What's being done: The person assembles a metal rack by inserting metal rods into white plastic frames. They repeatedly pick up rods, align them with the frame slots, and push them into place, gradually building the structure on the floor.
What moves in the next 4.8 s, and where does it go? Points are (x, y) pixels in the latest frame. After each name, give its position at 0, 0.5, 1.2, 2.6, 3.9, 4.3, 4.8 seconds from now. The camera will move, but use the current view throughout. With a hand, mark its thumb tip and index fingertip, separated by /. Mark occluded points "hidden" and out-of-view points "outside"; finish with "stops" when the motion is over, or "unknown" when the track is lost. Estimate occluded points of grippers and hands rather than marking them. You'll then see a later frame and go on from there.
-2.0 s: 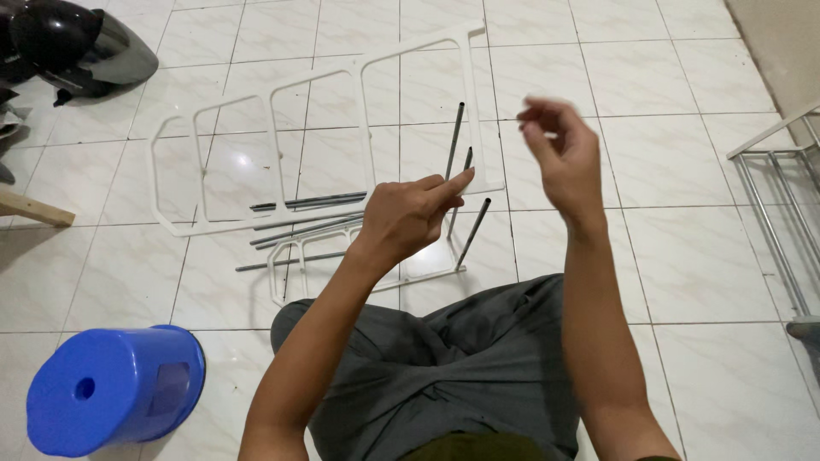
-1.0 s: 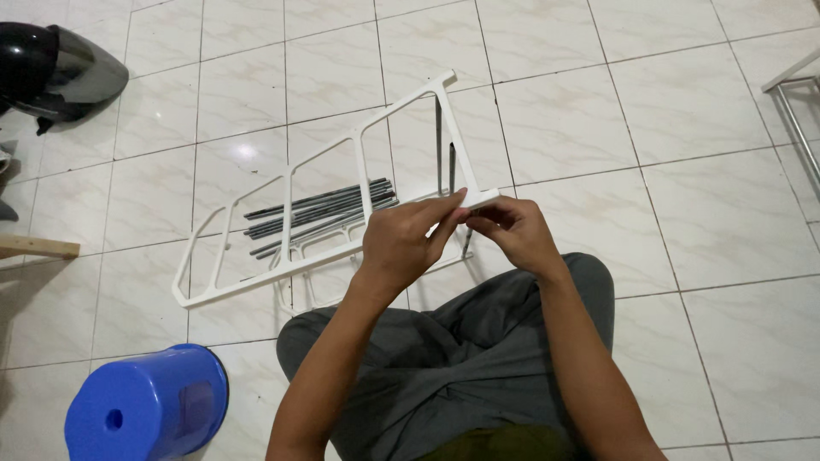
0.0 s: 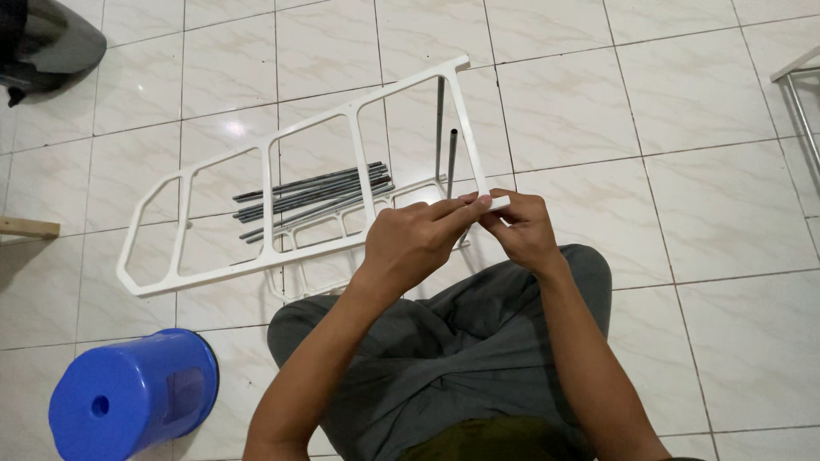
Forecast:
white plastic rack side frame: (310, 179) (311, 185) (315, 178) (311, 172) (325, 200) (344, 240) (337, 233)
left hand: (468, 220)/(489, 196) (476, 221)/(490, 195) (473, 225)/(488, 202) (460, 219)/(481, 200) (469, 219)/(481, 194) (443, 189)/(455, 174) (456, 198)/(464, 182)
right hand: (478, 213)/(473, 209) (480, 217)/(477, 214) (479, 220)/(477, 218) (478, 219)/(476, 215) (474, 218)/(469, 209) (465, 210)/(457, 201) (462, 210)/(456, 201)

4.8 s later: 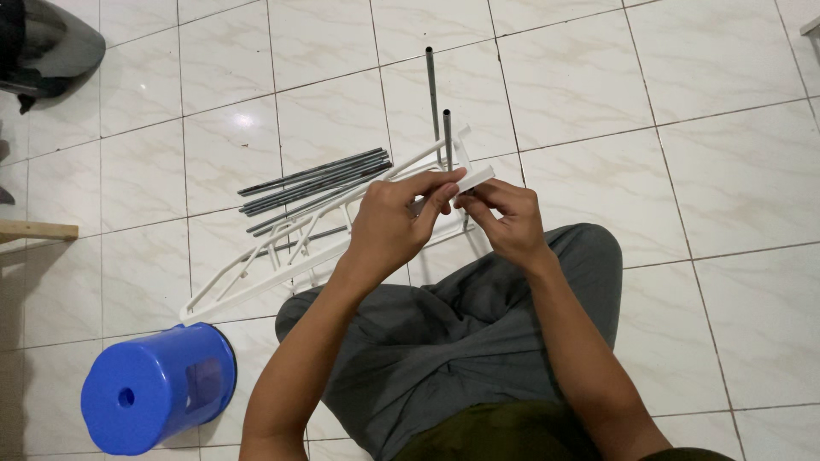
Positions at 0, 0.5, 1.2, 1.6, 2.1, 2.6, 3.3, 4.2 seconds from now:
white plastic rack side frame: (333, 230) (338, 235) (273, 156) (278, 169) (295, 199) (282, 195) (257, 191) (266, 174)
white plastic rack side frame: (346, 228) (346, 228) (346, 228) (346, 228) (346, 228) (346, 228) (346, 228) (407, 278)
gray metal rod: (468, 215) (472, 213) (471, 213) (459, 239) (459, 239) (459, 239) (459, 239) (475, 283)
left hand: (454, 188)/(462, 171) (451, 184)/(460, 170) (446, 197)/(479, 172) (436, 200)/(474, 168) (466, 196)/(456, 165) (463, 179)/(421, 116) (456, 185)/(429, 133) (406, 210)/(397, 120)
right hand: (463, 199)/(457, 189) (468, 196)/(462, 193) (473, 193)/(470, 190) (489, 194)/(473, 175) (429, 150)/(422, 144) (438, 169)/(429, 151) (434, 159)/(415, 150) (419, 161)/(408, 141)

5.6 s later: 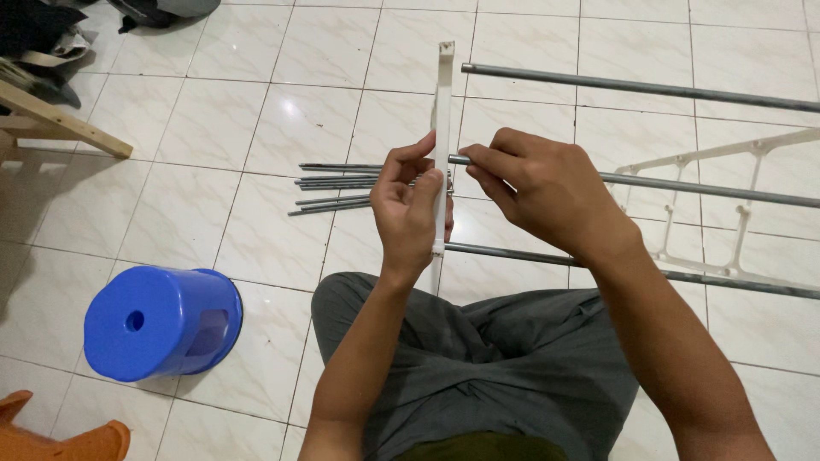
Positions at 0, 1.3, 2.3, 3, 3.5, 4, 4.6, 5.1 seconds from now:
white plastic rack side frame: (441, 160) (462, 176) (443, 203) (443, 206) (442, 208) (444, 209) (442, 216) (444, 209)
white plastic rack side frame: (724, 207) (732, 220) (748, 256) (730, 244) (723, 244) (719, 245) (707, 223) (701, 218)
gray metal rod: (653, 273) (655, 288) (598, 309) (606, 313) (603, 314) (604, 316) (598, 303) (591, 302)
gray metal rod: (653, 183) (661, 203) (640, 248) (646, 248) (645, 252) (645, 254) (639, 244) (635, 253)
gray metal rod: (647, 88) (654, 111) (646, 173) (639, 163) (638, 170) (635, 173) (629, 172) (629, 186)
left hand: (436, 173)/(437, 140) (457, 187)/(463, 169) (436, 154)/(441, 128) (435, 154)/(442, 131) (432, 158)/(438, 134) (433, 163)/(436, 136) (443, 174)/(436, 140) (443, 174)/(441, 144)
right hand: (472, 172)/(468, 157) (480, 195)/(476, 182) (478, 166)/(470, 152) (483, 155)/(477, 147) (479, 157)/(472, 148) (476, 161)/(472, 153) (476, 166)/(474, 158) (477, 175)/(479, 167)

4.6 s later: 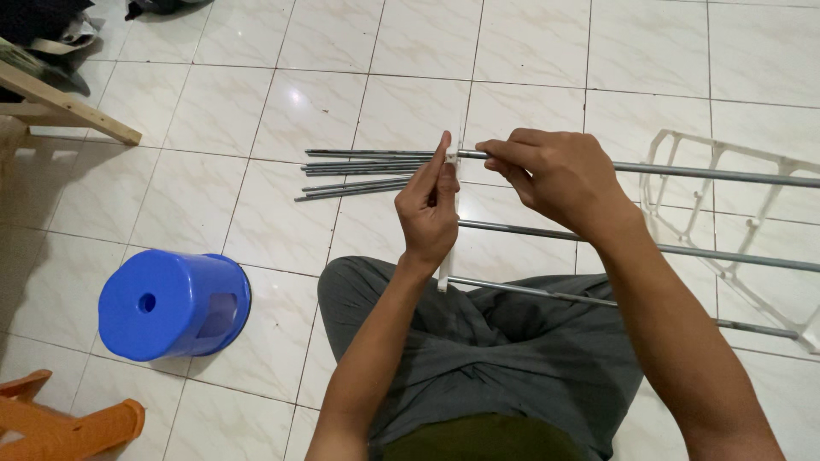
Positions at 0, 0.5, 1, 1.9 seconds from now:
white plastic rack side frame: (452, 211) (454, 205) (456, 204) (463, 158)
white plastic rack side frame: (733, 228) (726, 224) (727, 220) (764, 136)
gray metal rod: (612, 305) (605, 305) (605, 306) (635, 267)
gray metal rod: (659, 247) (653, 257) (654, 257) (648, 226)
left hand: (453, 168)/(447, 133) (454, 169)/(453, 138) (449, 174)/(449, 143) (432, 179)/(451, 160)
right hand: (488, 161)/(486, 153) (489, 171)/(491, 162) (486, 170)/(489, 163) (488, 174)/(466, 166)

